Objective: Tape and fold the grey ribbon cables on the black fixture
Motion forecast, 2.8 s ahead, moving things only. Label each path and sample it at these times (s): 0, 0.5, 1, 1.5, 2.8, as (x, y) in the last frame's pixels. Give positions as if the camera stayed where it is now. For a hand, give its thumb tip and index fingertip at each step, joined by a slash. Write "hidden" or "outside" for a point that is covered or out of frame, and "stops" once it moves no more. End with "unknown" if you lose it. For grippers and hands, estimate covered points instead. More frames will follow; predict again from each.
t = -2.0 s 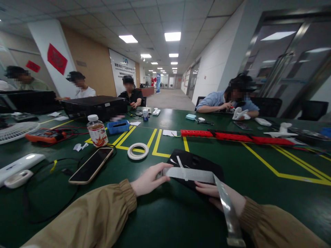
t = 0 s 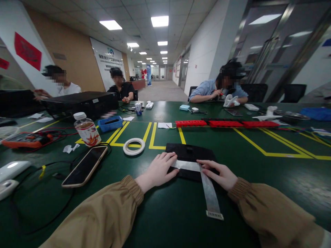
grey ribbon cable: (193, 167) (194, 168) (193, 176) (206, 193) (210, 201)
short white tape strip: (176, 162) (177, 160) (175, 162) (185, 174) (189, 179)
left hand: (179, 170)/(179, 157) (176, 166)/(177, 154) (173, 164)/(175, 150) (180, 177)/(190, 166) (179, 176)/(187, 160)
right hand: (204, 169)/(197, 160) (206, 173)/(198, 163) (205, 186)/(192, 179) (200, 174)/(192, 170) (197, 180)/(197, 182)

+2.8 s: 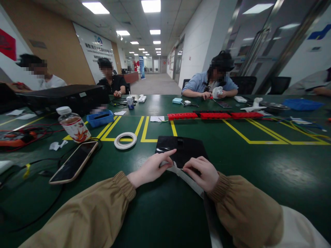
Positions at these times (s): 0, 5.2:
grey ribbon cable: (195, 186) (194, 178)
left hand: (169, 166)/(176, 150) (173, 172)/(171, 167)

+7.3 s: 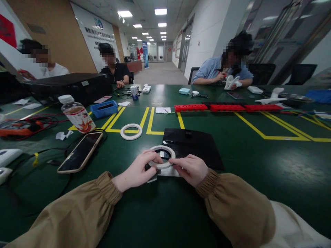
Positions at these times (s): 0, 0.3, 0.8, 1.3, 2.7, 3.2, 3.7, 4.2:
white tape roll: (162, 156) (164, 158) (166, 158) (170, 161) (163, 158) (163, 161) stops
short white tape strip: hidden hidden hidden hidden (180, 161) (177, 165) (173, 169) (174, 171)
left hand: (156, 167)/(162, 167) (156, 169)/(164, 167) (163, 172)/(169, 164) (169, 179)/(175, 163) (167, 171)/(167, 169) (168, 172)/(167, 172) (167, 171)/(167, 172) (165, 169)/(166, 172)
right hand: (176, 165)/(170, 161) (177, 164)/(170, 159) (179, 162)/(173, 155) (175, 175)/(168, 168) (188, 160)/(187, 162) (180, 164)/(176, 153) (176, 168)/(175, 169) (177, 174)/(176, 176)

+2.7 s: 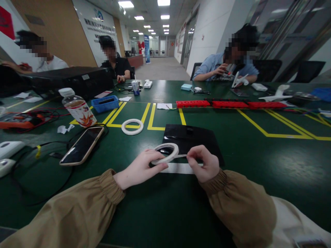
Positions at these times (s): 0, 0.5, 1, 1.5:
short white tape strip: (182, 156) (178, 160) (174, 164) (175, 166)
right hand: (189, 156)/(188, 157) (181, 159)/(178, 148) (177, 162)/(176, 164) (178, 168)/(177, 170)

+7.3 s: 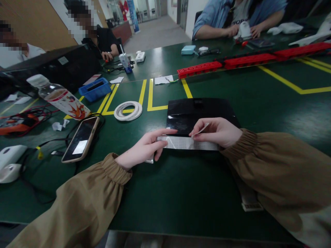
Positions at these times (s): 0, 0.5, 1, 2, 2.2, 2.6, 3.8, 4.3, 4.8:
grey ribbon cable: (206, 145) (200, 145) (200, 146) (197, 142) (197, 141) (191, 142) (203, 129) (213, 124) (206, 120)
short white tape strip: (199, 132) (190, 134) (187, 133) (184, 136) (185, 133) (185, 134) (178, 123) (189, 116) (186, 115)
left hand: (170, 142)/(177, 132) (169, 142)/(176, 133) (170, 143)/(177, 133) (170, 143)/(176, 133) (170, 143)/(176, 131) (170, 142)/(176, 132) (163, 128)/(166, 123) (167, 116)/(171, 118) (165, 118)/(167, 116)
right hand: (193, 139)/(195, 135) (188, 139)/(190, 135) (187, 138)/(185, 132) (185, 145)/(185, 137) (184, 147)/(182, 129) (183, 142)/(189, 145) (224, 133)/(216, 134) (224, 123)/(223, 131) (218, 119)/(211, 120)

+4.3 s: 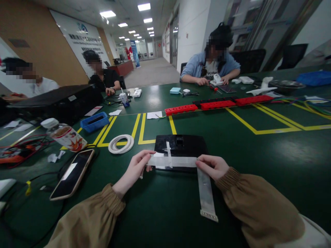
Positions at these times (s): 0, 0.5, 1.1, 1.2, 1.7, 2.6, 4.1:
grey ribbon cable: (187, 162) (183, 157) stops
left hand: (151, 154)/(155, 154) (151, 154)/(153, 151) (150, 154)/(154, 148) (153, 154)/(158, 147) (166, 155)/(169, 146) (173, 161)/(171, 145) (171, 175)/(170, 173)
right hand: (194, 162)/(196, 167) (192, 157)/(188, 156) (190, 157)/(184, 149) (190, 156)/(184, 149) (188, 157)/(184, 151) (189, 157)/(186, 152) (183, 170)/(180, 149)

